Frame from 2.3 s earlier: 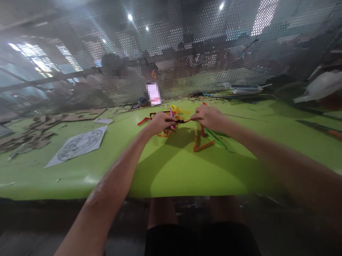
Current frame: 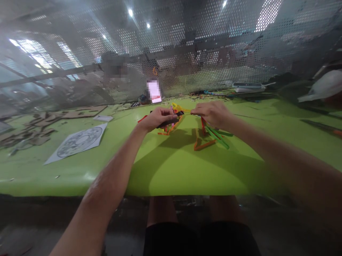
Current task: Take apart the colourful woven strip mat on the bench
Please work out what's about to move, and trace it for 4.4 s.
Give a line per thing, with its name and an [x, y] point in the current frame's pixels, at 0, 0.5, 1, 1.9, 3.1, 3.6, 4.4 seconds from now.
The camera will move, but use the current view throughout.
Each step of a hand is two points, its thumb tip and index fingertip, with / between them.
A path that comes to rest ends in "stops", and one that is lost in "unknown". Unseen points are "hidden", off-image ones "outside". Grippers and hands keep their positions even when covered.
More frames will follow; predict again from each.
red paper strip: [188, 114] [185, 116] [187, 118] [189, 116] [188, 116] [185, 125] [188, 125]
black paper strip: [174, 117] [174, 120] [177, 121] [176, 120] [175, 120] [174, 125] [175, 124]
left hand: [180, 117]/[173, 122] [179, 121]/[179, 121] [180, 122]/[181, 122] [183, 121]/[182, 121] [181, 123]/[176, 127] [175, 129]/[173, 131] [175, 128]/[171, 132]
right hand: [201, 111]/[190, 113] [197, 113]/[188, 117] [199, 117]/[190, 119] [189, 118]/[191, 116] [185, 118]/[185, 121] [184, 120]/[180, 123] [185, 120]/[177, 123]

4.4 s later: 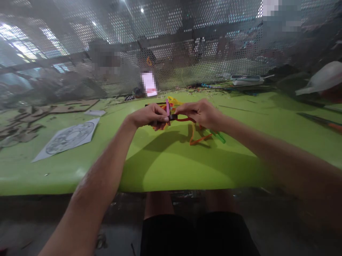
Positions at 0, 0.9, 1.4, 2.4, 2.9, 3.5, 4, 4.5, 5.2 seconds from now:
red paper strip: [184, 119] [181, 114] [179, 115] [180, 110] [180, 108] [180, 109] [180, 107] [183, 107] [196, 108]
black paper strip: [170, 118] [166, 116] [165, 115] [167, 115] [168, 113] [165, 112] [165, 111] [169, 111] [179, 115]
left hand: [171, 123]/[167, 126] [167, 118]/[162, 123] [166, 114]/[161, 120] [167, 116]/[165, 121] [171, 116]/[169, 120] [168, 112]/[164, 118] [165, 111]/[162, 118] [169, 112]/[163, 119] [185, 112]/[178, 120]
right hand: [180, 114]/[173, 117] [182, 112]/[181, 115] [182, 117]/[181, 118] [183, 105]/[195, 111] [181, 107]/[192, 114] [182, 107]/[193, 113] [186, 102]/[198, 108] [188, 103]/[202, 107] [200, 107]/[216, 108]

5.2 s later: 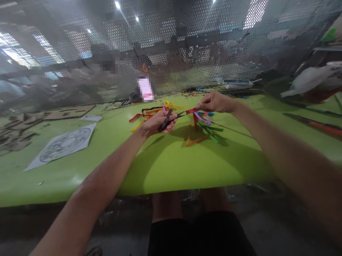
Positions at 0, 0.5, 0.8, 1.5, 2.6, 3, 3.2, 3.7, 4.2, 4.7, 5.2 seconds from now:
red paper strip: [191, 111] [188, 115] [184, 119] [178, 127] [185, 113] [182, 109] [184, 107] [185, 105] [198, 95] [196, 84] [184, 110]
black paper strip: [174, 117] [174, 120] [171, 121] [167, 122] [171, 116] [170, 113] [171, 110] [168, 111] [168, 108] [163, 114] [164, 116]
left hand: [180, 115]/[173, 122] [175, 122]/[168, 127] [170, 123]/[163, 128] [168, 120]/[162, 127] [173, 117]/[167, 125] [171, 115]/[165, 122] [170, 114]/[167, 119] [167, 114]/[166, 113] [169, 112]/[166, 118] [169, 112]/[166, 120] [171, 121]/[170, 119]
right hand: [194, 109]/[209, 110] [192, 113]/[205, 117] [189, 122]/[201, 123] [179, 135]/[198, 132] [187, 116]/[203, 117] [184, 113]/[189, 114] [187, 109]/[189, 110] [195, 102]/[190, 101] [206, 89]/[203, 92] [206, 87]/[203, 88] [195, 107]/[190, 107]

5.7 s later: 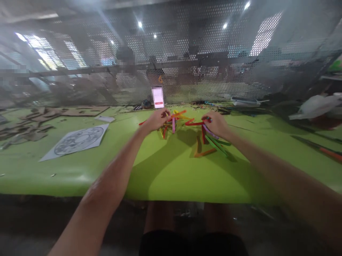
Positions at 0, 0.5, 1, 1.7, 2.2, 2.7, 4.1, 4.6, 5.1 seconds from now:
orange paper strip: [178, 114] [192, 119] [190, 121] [185, 121] [176, 133] [187, 119] [190, 118] stops
purple paper strip: [211, 132] [211, 132] [211, 132] [211, 132] [211, 132] [211, 132] [201, 116] [197, 124] [188, 123]
left hand: [173, 118]/[169, 118] [183, 124]/[179, 126] [176, 128]/[173, 128] [170, 124]/[170, 127] [168, 118]/[170, 120] [168, 121]/[161, 124] [189, 127]/[190, 119] [185, 124]/[181, 127] [182, 115]/[184, 114]
right hand: [206, 121]/[202, 121] [201, 115]/[197, 111] [203, 116]/[202, 115] [200, 121]/[200, 121] [183, 148]/[184, 146] [205, 119]/[201, 115] [202, 123]/[201, 117] [203, 125]/[200, 119] [202, 125]/[202, 129]

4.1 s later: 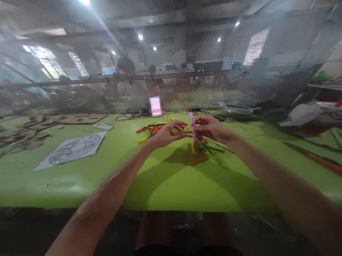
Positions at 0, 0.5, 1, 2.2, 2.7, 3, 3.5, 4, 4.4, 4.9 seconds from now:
purple paper strip: [193, 124] [192, 131] [183, 130] [185, 127] [186, 127] [196, 130] [200, 123] [199, 117] [198, 117] [194, 123]
left hand: [185, 134]/[185, 126] [180, 131]/[177, 134] [178, 123]/[180, 122] [178, 123]/[175, 124] [182, 121]/[182, 124] [196, 144]/[192, 146] [196, 147]/[191, 146] [190, 135]/[184, 136] stops
right hand: [196, 130]/[195, 125] [197, 132]/[195, 126] [197, 132]/[198, 135] [201, 127]/[200, 130] [196, 131]/[195, 133] [201, 122]/[199, 123] [206, 113]/[204, 115] [210, 108]/[208, 111] [209, 108]/[207, 111] [205, 114]/[204, 117]

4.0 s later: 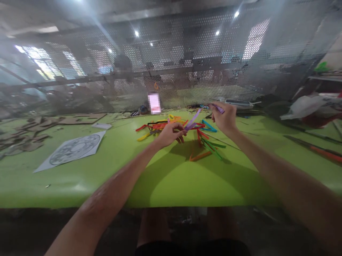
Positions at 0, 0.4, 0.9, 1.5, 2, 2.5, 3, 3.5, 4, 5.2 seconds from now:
purple paper strip: [198, 113] [197, 114] [193, 120] [194, 118] [194, 117] [193, 121] [194, 122] [190, 127] [191, 125] [192, 125]
right hand: [210, 104]/[207, 106] [208, 104]/[207, 107] [205, 109]/[204, 113] [198, 116]/[199, 120] [199, 117]/[200, 122] [198, 120]/[200, 126] [196, 121]/[197, 125] [188, 133]/[186, 133] [184, 129]/[187, 133] [184, 125]/[188, 130]

